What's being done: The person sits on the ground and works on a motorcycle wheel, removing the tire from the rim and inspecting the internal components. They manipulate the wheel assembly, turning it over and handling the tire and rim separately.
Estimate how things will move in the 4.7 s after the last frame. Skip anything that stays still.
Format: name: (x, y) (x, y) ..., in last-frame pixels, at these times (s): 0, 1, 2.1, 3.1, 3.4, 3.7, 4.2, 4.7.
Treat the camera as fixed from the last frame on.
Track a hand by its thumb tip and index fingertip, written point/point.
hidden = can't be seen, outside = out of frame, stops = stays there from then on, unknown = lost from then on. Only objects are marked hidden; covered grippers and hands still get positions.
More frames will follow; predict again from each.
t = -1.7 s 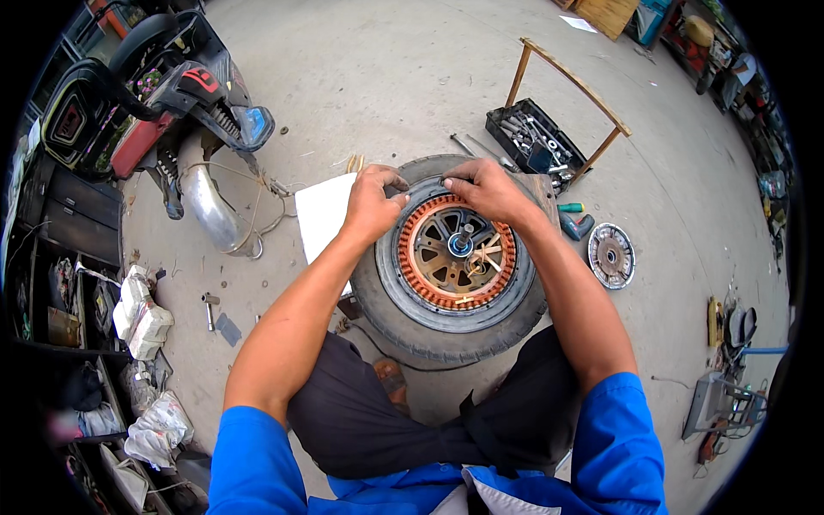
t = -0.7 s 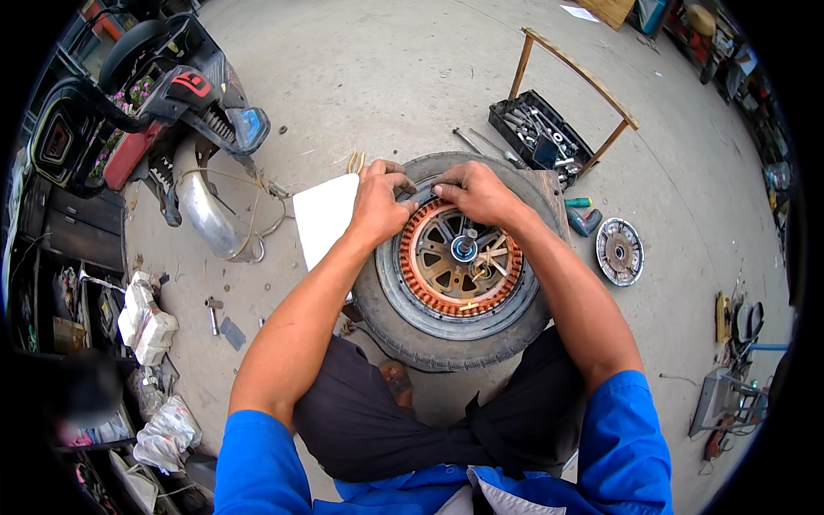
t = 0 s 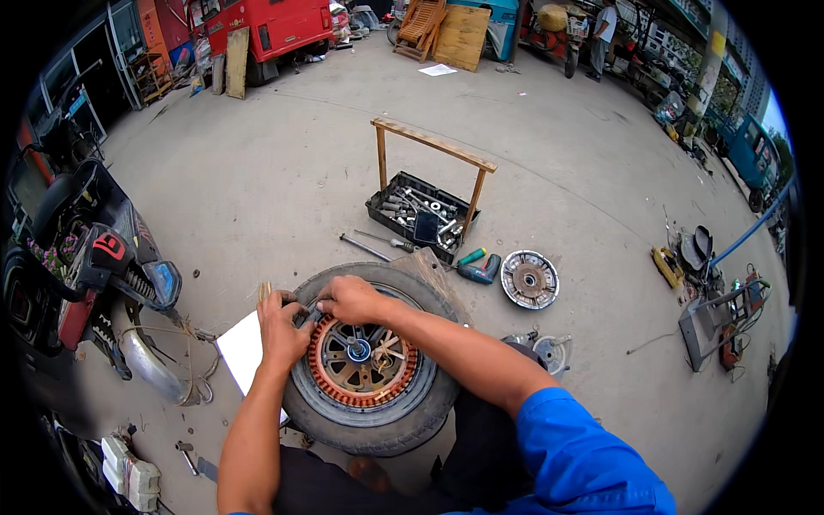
small dark abrasive piece: (315, 310) (312, 301) (367, 255) (339, 288) (332, 297) (327, 298) (323, 303) (327, 293)
left hand: (310, 326)/(304, 314) (301, 316)/(298, 311) (258, 310)/(253, 305) (320, 311)/(316, 306) (320, 310)/(315, 307) (322, 309)/(317, 307) (315, 309)/(310, 305) (313, 301)/(306, 296)
right hand: (320, 307)/(324, 304) (314, 292)/(319, 302) (361, 248)/(360, 259) (342, 280)/(349, 281) (334, 289)/(343, 289) (334, 292)/(342, 292) (328, 293)/(335, 294) (332, 282)/(341, 283)

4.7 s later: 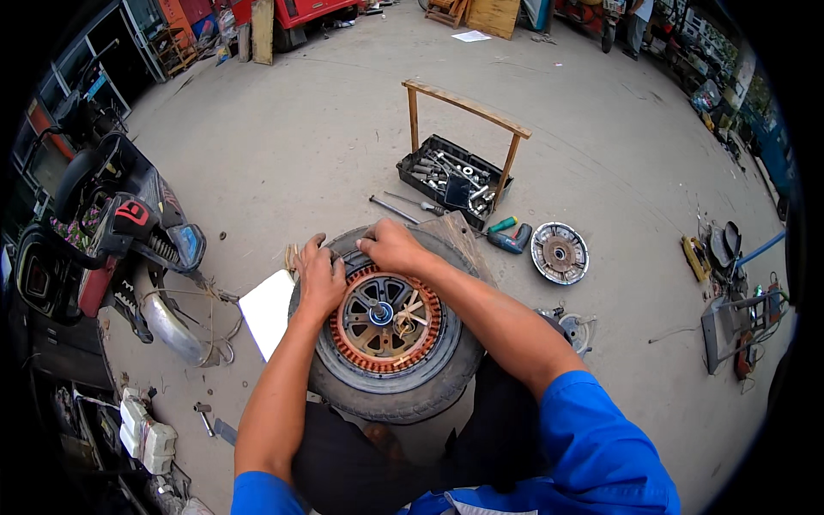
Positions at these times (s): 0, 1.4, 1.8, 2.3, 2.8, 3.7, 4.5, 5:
small dark abrasive piece: (355, 254) (362, 234) (371, 219) (397, 206) (402, 204) (411, 200) (417, 198) (431, 193)
left hand: (340, 261)/(333, 256) (344, 241)/(339, 237) (331, 240)/(325, 230) (288, 245)/(283, 238) (287, 247)/(286, 244) (293, 229)/(289, 227) (283, 232)/(283, 235) (271, 251)/(274, 260)
right hand: (361, 243)/(371, 244) (366, 241)/(365, 227) (365, 230)/(367, 216) (385, 217)/(390, 204) (390, 214)/(397, 204) (399, 210)/(406, 200) (408, 204)/(411, 196) (419, 202)/(424, 192)

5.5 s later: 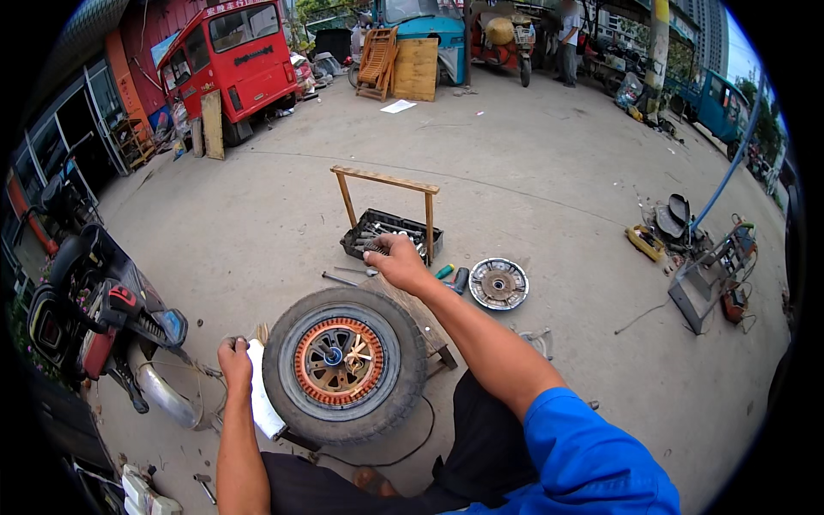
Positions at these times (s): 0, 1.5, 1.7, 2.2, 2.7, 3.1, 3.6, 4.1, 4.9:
small dark abrasive piece: (376, 247) (438, 247) (436, 248) (418, 254) (413, 255) (420, 252) (440, 244) (430, 250) (429, 255)
left hand: (238, 338)/(243, 342) (246, 347)/(246, 344) (244, 344)/(248, 347) (247, 339)/(252, 345) (244, 345)/(242, 339) (244, 341)/(247, 342) (247, 346)/(246, 346) (251, 346)/(248, 346) (259, 342)/(256, 344)
right hand: (366, 256)/(369, 250) (424, 256)/(425, 250) (423, 259)/(425, 250) (406, 263)/(411, 256) (401, 263)/(406, 257) (411, 259)/(416, 253) (430, 250)/(430, 250) (423, 257)/(424, 258) (421, 261)/(424, 260)

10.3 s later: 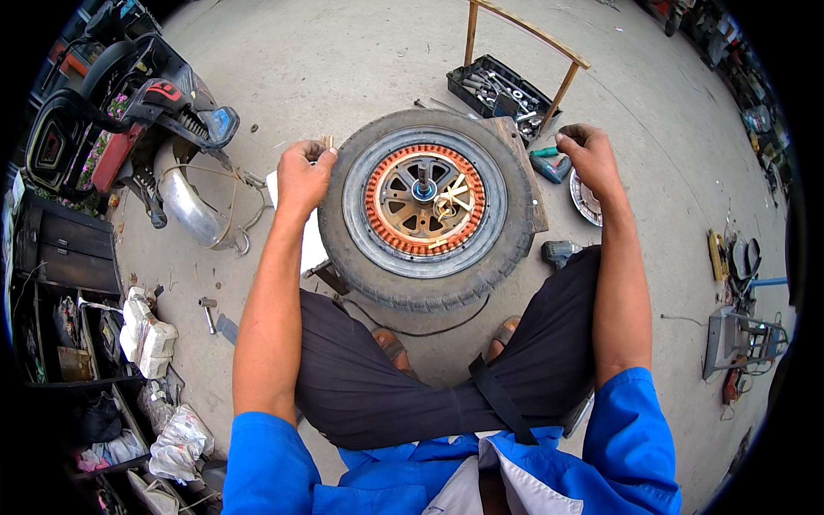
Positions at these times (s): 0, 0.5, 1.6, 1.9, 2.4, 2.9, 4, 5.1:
hub motor wheel with tire: (425, 207) (425, 207) (428, 202) (429, 202) (428, 206) (427, 204) (434, 205) (447, 211)
small dark abrasive piece: (566, 133) (604, 199) hidden hidden hidden hidden hidden hidden
left hand: (330, 152)/(323, 153) (313, 177)/(308, 184) (341, 171)/(326, 197) (343, 170)/(331, 196) (314, 163)/(322, 193) (309, 165)/(318, 188) (283, 154)/(289, 171) (265, 119)/(304, 121)
right hand: (559, 138)/(560, 135) (597, 209)/(594, 212) (506, 162)/(525, 188) (503, 162)/(531, 183) (514, 157)/(525, 183) (509, 157)/(514, 183) (502, 171)/(499, 194) (528, 235)/(517, 247)

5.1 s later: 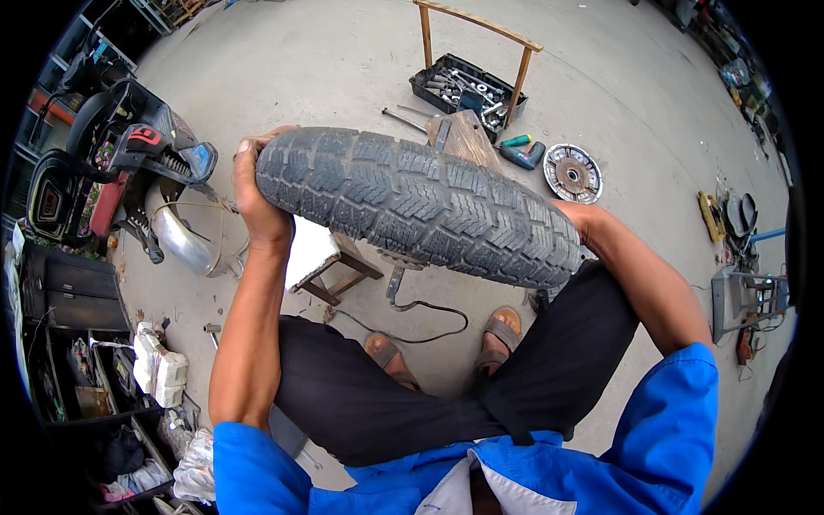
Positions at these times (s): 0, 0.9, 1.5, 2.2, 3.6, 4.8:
hub motor wheel with tire: (418, 210) (438, 328) (441, 315) stops
left hand: (240, 148)/(276, 145) (336, 300)/(359, 304) (355, 299)/(375, 310) (352, 294)/(372, 308) stops
right hand: (507, 223)/(499, 236) (512, 304)/(520, 344) (510, 253)/(515, 308) (504, 274)/(518, 284) (495, 257)/(504, 277) (492, 264)/(505, 285)

